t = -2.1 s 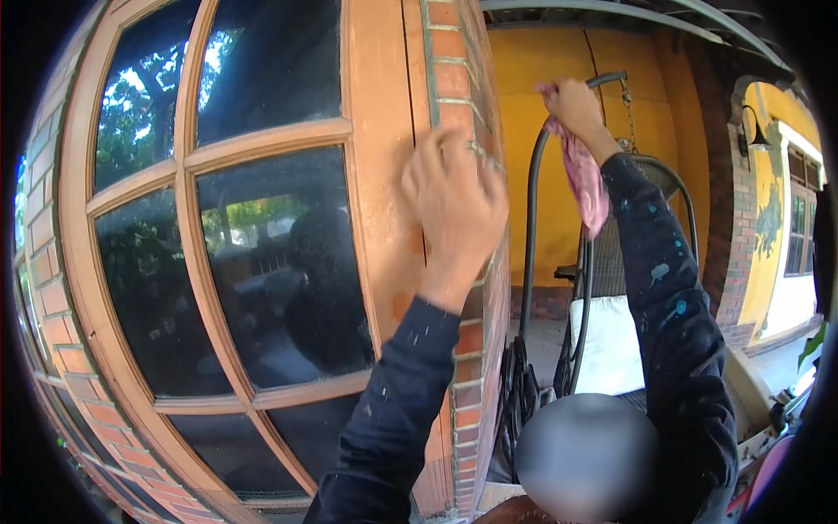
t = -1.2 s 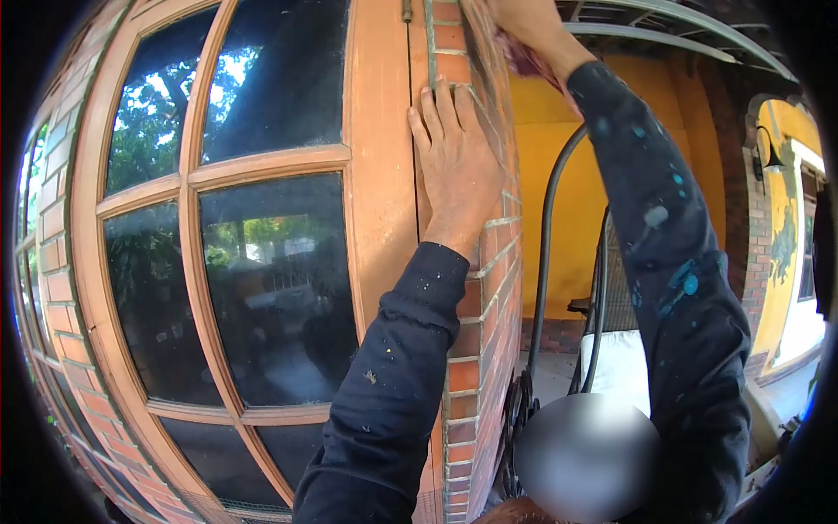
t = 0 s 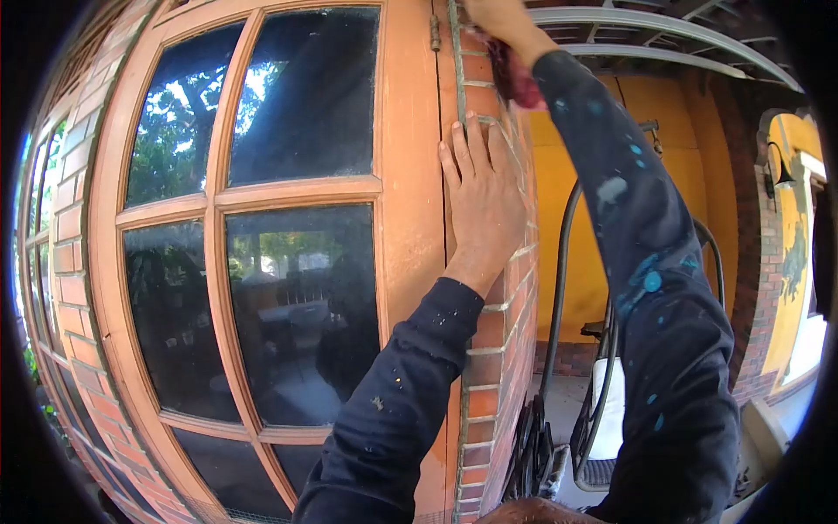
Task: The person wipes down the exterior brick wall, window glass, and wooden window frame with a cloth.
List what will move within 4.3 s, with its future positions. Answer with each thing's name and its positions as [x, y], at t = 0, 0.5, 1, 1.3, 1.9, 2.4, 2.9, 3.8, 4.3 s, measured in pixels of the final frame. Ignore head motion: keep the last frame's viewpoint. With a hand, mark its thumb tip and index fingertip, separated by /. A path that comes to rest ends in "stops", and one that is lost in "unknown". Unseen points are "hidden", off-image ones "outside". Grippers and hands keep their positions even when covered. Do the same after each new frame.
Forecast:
pink patterned cloth: [517, 76] [550, 105] [510, 62] [603, 223] [465, 86] [435, 45] [452, 25] [439, 31] [448, 148]
left hand: [507, 175]/[492, 124] [504, 172]/[491, 124] [502, 173]/[488, 126] [507, 178]/[489, 127] [535, 168]/[486, 112] [489, 66]/[455, 22] outside [448, 15]/outside [449, 127]/[461, 112]
right hand: outside [520, 20]/[522, 20] outside [589, 159]/[594, 160] [463, 39]/[437, 39] [489, 47]/[499, 39] [517, 46]/[528, 30] [578, 458]/[571, 462] [524, 517]/[524, 516]

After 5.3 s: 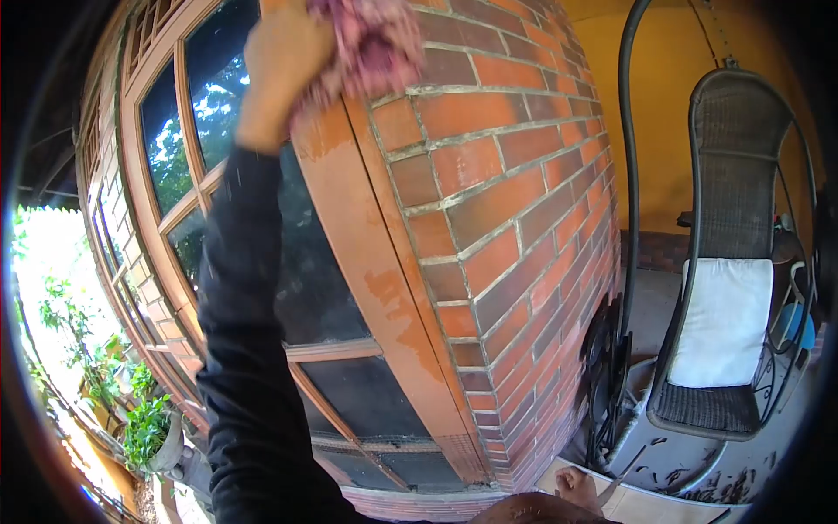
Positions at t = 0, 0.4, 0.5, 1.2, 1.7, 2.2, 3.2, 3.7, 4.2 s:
pink patterned cloth: [364, 50] [439, 369] [407, 260] [455, 366] [373, 130] [354, 13] [418, 301] [465, 429] [415, 224]
left hand: [305, 21]/[300, 9] [440, 372]/[426, 331] [392, 256]/[358, 200] [435, 350]/[408, 314] [342, 97]/[299, 52] outside [382, 234]/[368, 185] [463, 428]/[475, 404] [326, 151]/[296, 116]
right hand: [558, 479]/[559, 477] [542, 469]/[543, 466] [534, 478]/[534, 475] [555, 471]/[554, 467] [515, 468]/[515, 464] [568, 460]/[569, 459] [533, 494]/[531, 492] [530, 512]/[529, 507] [526, 495]/[525, 491]

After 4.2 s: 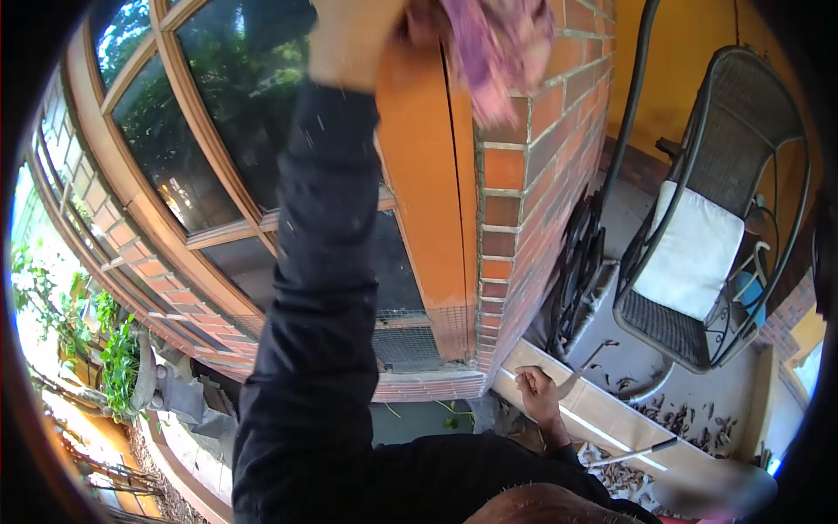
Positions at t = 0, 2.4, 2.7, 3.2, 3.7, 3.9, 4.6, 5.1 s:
pink patterned cloth: [491, 46] hidden outside hidden outside outside outside [203, 35]

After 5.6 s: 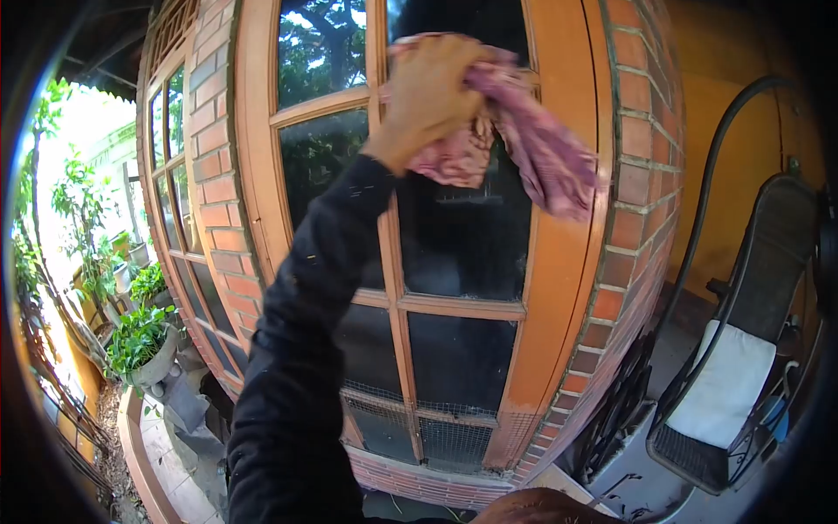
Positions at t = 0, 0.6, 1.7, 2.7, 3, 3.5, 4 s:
pink patterned cloth: [495, 121] [527, 124] [482, 196] [479, 186] [554, 200] [510, 331] [538, 197]
left hand: [461, 78]/[479, 55] [489, 82]/[510, 53] [506, 154]/[520, 114] [490, 146]/[476, 101] [531, 129]/[514, 93] [521, 309]/[529, 271] [512, 104]/[508, 63]
right hand: [522, 494]/[526, 481] [506, 480]/[505, 465] [579, 340]/[623, 305] [584, 338]/[611, 306] stops

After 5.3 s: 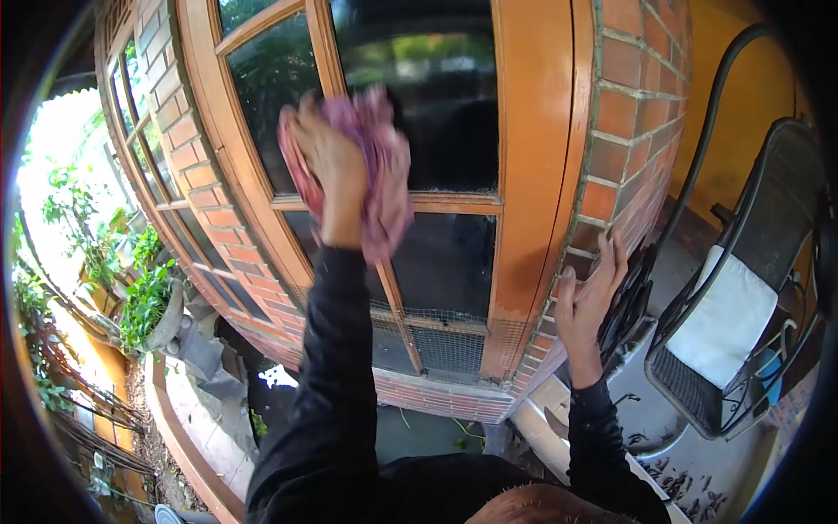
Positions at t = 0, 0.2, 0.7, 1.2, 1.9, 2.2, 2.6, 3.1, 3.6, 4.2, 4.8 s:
pink patterned cloth: [367, 164] [374, 164] [373, 199] [461, 211] [428, 204] [464, 231] [494, 275] [417, 227] [389, 222] [443, 247] [497, 288]
left hand: [325, 122]/[305, 93] [325, 105]/[291, 68] [342, 139]/[329, 83] [464, 188]/[472, 126] [439, 173]/[468, 102] [497, 237]/[475, 166] [510, 293]/[464, 212] [419, 318]/[397, 295] [452, 324]/[435, 301] [459, 345]/[460, 326] [488, 342]/[488, 336]
right hand: [574, 271]/[602, 237] [575, 308]/[601, 275] [594, 361]/[618, 341] [545, 331]/[577, 305] [540, 344]/[571, 315] [506, 347]/[535, 318] [474, 300]/[507, 249] [407, 222]/[416, 186] [379, 231]/[361, 208] [417, 214]/[408, 201] [488, 278]/[482, 257]

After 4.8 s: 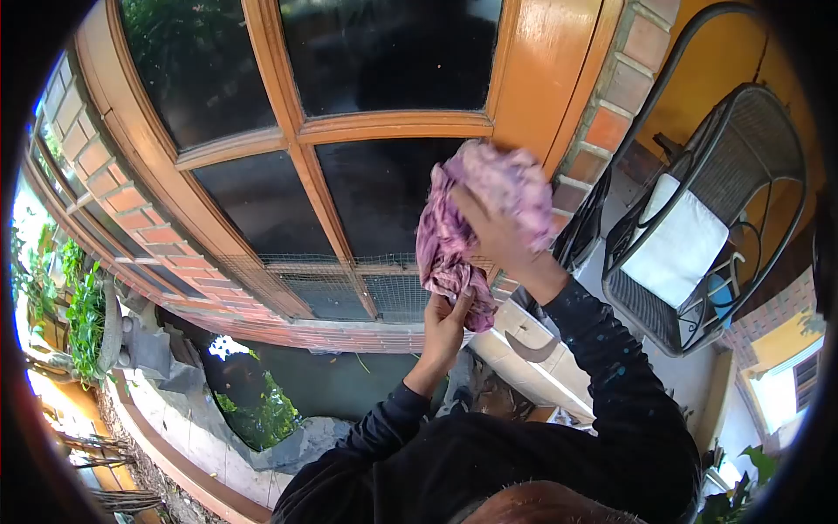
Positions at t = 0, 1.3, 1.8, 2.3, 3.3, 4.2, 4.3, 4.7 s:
pink patterned cloth: [474, 225] [462, 277] [331, 206] [333, 211] [305, 171] [295, 186] [264, 180] [273, 223]
left hand: [468, 288]/[464, 279] [410, 314]/[411, 296] [308, 267]/[285, 245] [309, 230]/[288, 202] [274, 162]/[259, 136] [264, 163]/[252, 130] [209, 166]/[196, 143] [238, 190]/[209, 178]
right hand: [466, 216]/[456, 191] [490, 244]/[472, 224] [332, 228]/[312, 205] [338, 244]/[326, 219] [455, 234]/[454, 193] [625, 155]/[649, 138] [633, 159]/[656, 141] [628, 155]/[642, 137]

